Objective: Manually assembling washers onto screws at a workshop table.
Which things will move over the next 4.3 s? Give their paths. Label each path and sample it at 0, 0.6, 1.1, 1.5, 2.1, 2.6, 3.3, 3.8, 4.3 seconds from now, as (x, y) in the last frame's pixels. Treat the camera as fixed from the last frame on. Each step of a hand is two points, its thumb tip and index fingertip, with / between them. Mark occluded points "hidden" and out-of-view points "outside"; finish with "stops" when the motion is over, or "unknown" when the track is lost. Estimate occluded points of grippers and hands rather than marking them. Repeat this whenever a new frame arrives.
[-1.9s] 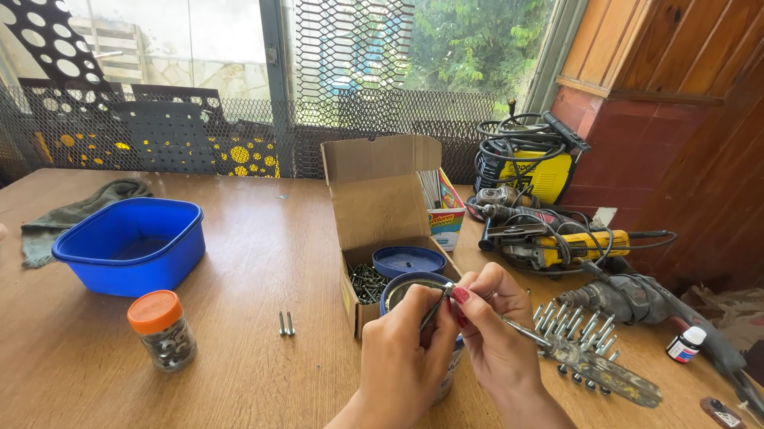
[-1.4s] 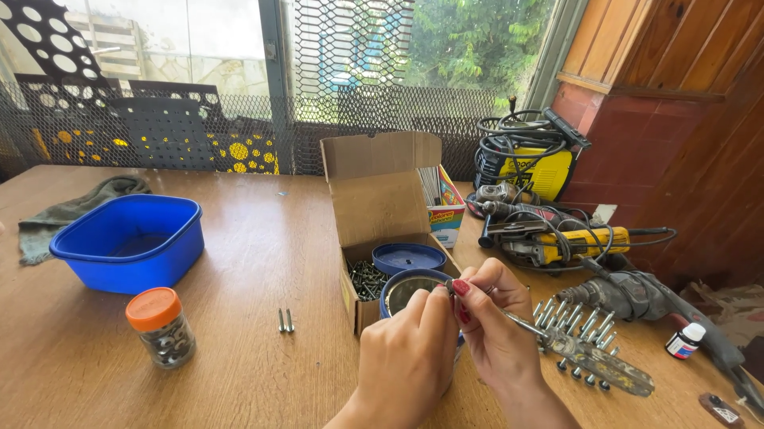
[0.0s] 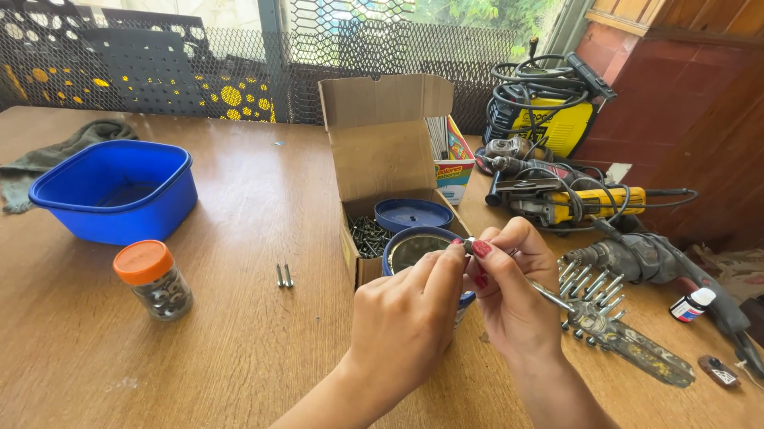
flathead screwdriver with worn translucent handle: (583, 315) (428, 322) (311, 386) (310, 382) (305, 371) stops
hex-head screw with washer: (466, 249) (311, 209) (331, 227) (388, 224) (466, 285) (484, 278) (433, 271) hidden hidden
left hand: (455, 271)/(460, 248) (303, 224)/(322, 220) (340, 224)/(350, 217) (384, 231)/(369, 178) (455, 291)/(461, 206) (473, 290)/(467, 206) (281, 220)/(226, 177) (164, 331)/(100, 229) (104, 330)/(59, 259)
right hand: (479, 245)/(496, 256) (357, 370)/(408, 374) (350, 396)/(362, 395) unknown

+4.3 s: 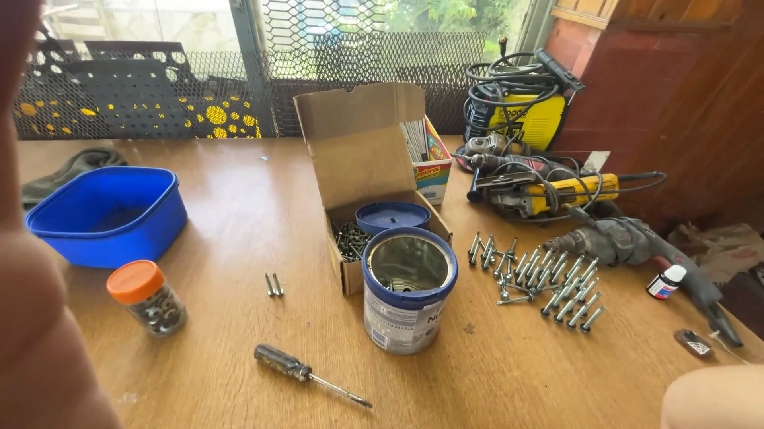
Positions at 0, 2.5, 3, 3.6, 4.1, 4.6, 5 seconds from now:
hex-head screw with washer: (591, 319) (591, 319) (591, 319) (591, 319) (611, 296) (432, 292) (387, 284)
left hand: (97, 355)/(49, 290) (140, 378)/(108, 303) unknown

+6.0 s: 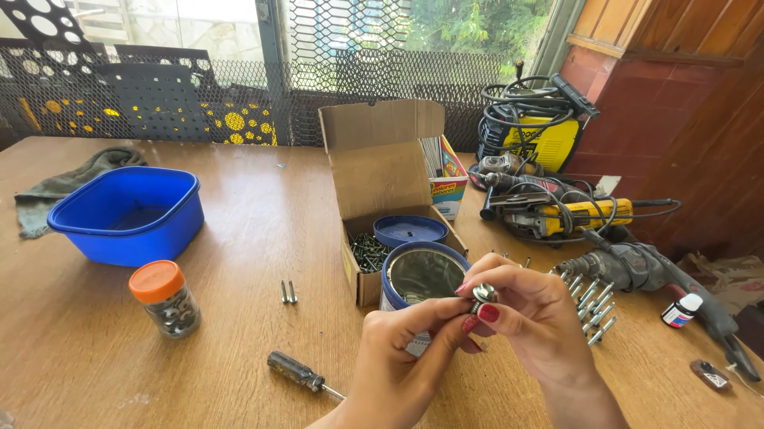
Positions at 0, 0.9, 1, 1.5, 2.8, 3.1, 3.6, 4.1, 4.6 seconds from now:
hex-head screw with washer: (477, 307) (455, 295) (449, 290) (439, 294) (435, 286) (445, 281) (462, 273) (483, 326) (488, 290)
left hand: (472, 322)/(482, 315) (462, 306)/(457, 296) (455, 297)/(454, 283) (444, 292)/(442, 279) (434, 279)/(446, 271) (433, 278)/(450, 268) (429, 273)/(453, 263) (449, 291)/(489, 289) (456, 292)/(476, 294)
right hand: (485, 308)/(467, 293) (455, 326)/(447, 295) (449, 314)/(436, 315) (432, 324)/(436, 315) (439, 316)/(430, 315) (444, 304)/(452, 301) (472, 291)/(484, 292) (482, 353)/(510, 355) (499, 329)/(492, 327)

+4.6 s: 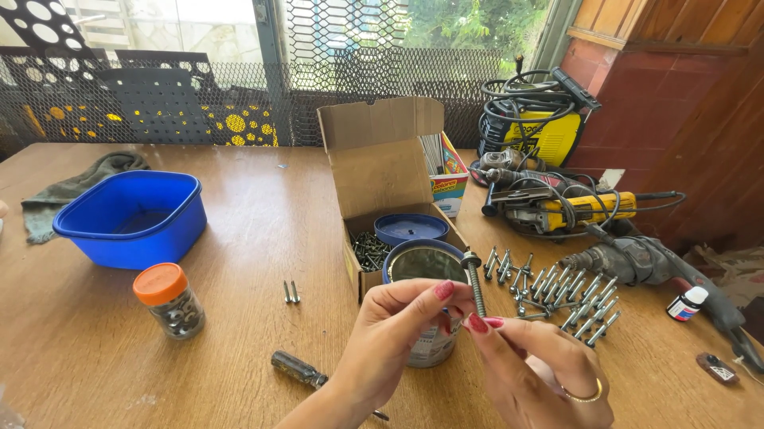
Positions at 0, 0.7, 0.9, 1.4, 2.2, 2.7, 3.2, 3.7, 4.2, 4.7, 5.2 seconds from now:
flathead screwdriver with worn translucent handle: (319, 380) (319, 380) (319, 380) (319, 380) (319, 380) (319, 380) (319, 380) (287, 382) (566, 287) (621, 318) (584, 285)
hex-head screw with washer: (476, 287) (474, 281) (472, 279) (485, 280) (475, 282) (438, 295) (411, 283) (413, 297) (404, 345) (445, 340) (441, 321)
left hand: (446, 290)/(467, 291) (458, 302)/(475, 310) (455, 304)/(475, 312) (454, 305)/(471, 306) (457, 302)/(474, 306) (445, 289)/(462, 288) (413, 270)/(424, 273) (416, 276)/(435, 285) (403, 322)/(424, 339) (447, 318)/(478, 321) (443, 294)/(466, 314)
right hand: (490, 326)/(481, 324) (490, 317)/(472, 316) (482, 318)/(467, 316) (471, 319)/(458, 314) (479, 330)/(464, 324) (444, 346)/(436, 343) (362, 424)/(416, 387) (352, 425)/(365, 411) (497, 266)/(502, 278) (534, 294)/(511, 277) (509, 273)/(482, 282)

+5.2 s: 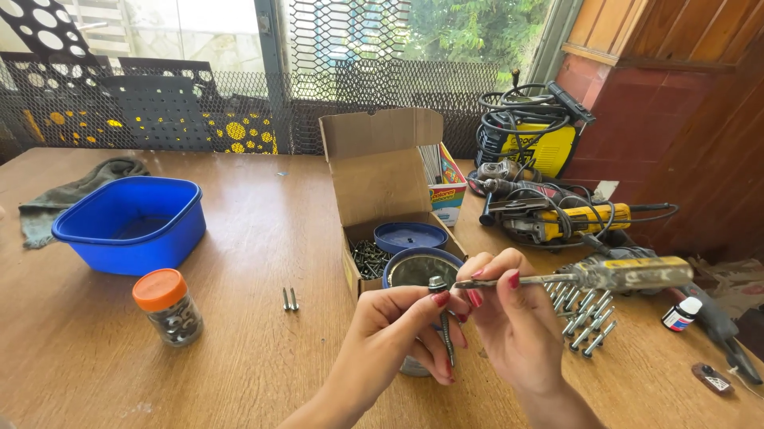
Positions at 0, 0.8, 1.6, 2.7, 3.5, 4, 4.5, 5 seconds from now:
flathead screwdriver with worn translucent handle: (580, 276) (568, 298) (571, 303) (585, 312) (579, 318) (592, 334) (594, 340) (605, 337)
hex-head screw with washer: (444, 322) (449, 331) (444, 339) (448, 344) (450, 347) (455, 327) stops
left hand: (446, 296)/(468, 316) (450, 309)/(459, 338) (450, 315)/(449, 358) (455, 318)/(449, 364) (460, 325)/(459, 368) (462, 330)/(435, 375) stops
right hand: (509, 275)/(484, 285) (500, 284)/(481, 297) (501, 293)/(483, 307) (507, 292)/(492, 310) (502, 298)/(487, 318) (515, 307)/(501, 325) stops

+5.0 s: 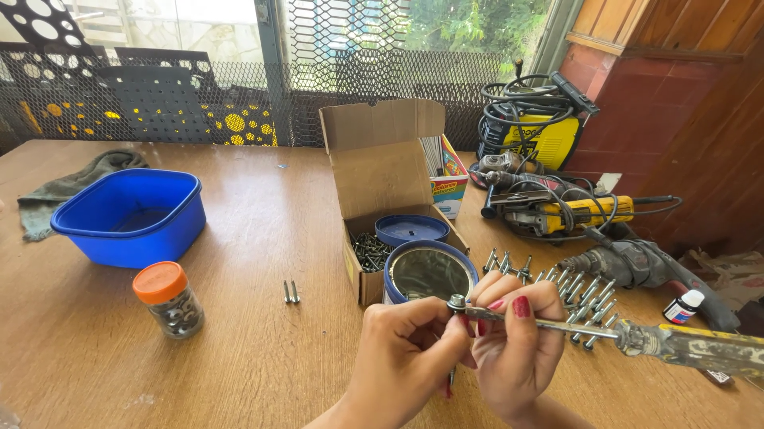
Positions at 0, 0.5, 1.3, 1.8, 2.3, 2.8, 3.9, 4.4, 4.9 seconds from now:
flathead screwdriver with worn translucent handle: (627, 337) (598, 305) (594, 294) (595, 292) (598, 291) (601, 292) (593, 291) (601, 300) (605, 300)
hex-head screw with washer: (456, 317) (451, 329) (449, 322) (452, 325) (455, 327) (458, 330) (459, 328) (464, 329) (467, 329)
left hand: (462, 322)/(441, 365) (458, 307)/(450, 346) (458, 298)/(446, 335) (461, 300)/(446, 338) (465, 303)/(452, 340) (466, 306)/(457, 344) (464, 306)/(463, 335) (471, 308)/(471, 337) (475, 309)/(461, 343)
right hand: (518, 302)/(504, 316) (502, 282)/(488, 302) (507, 273)/(492, 291) (507, 273)/(494, 292) (509, 273)/(495, 291) (511, 273)/(497, 293) (511, 273)/(495, 292) (518, 277)/(502, 295) (518, 277)/(504, 296)

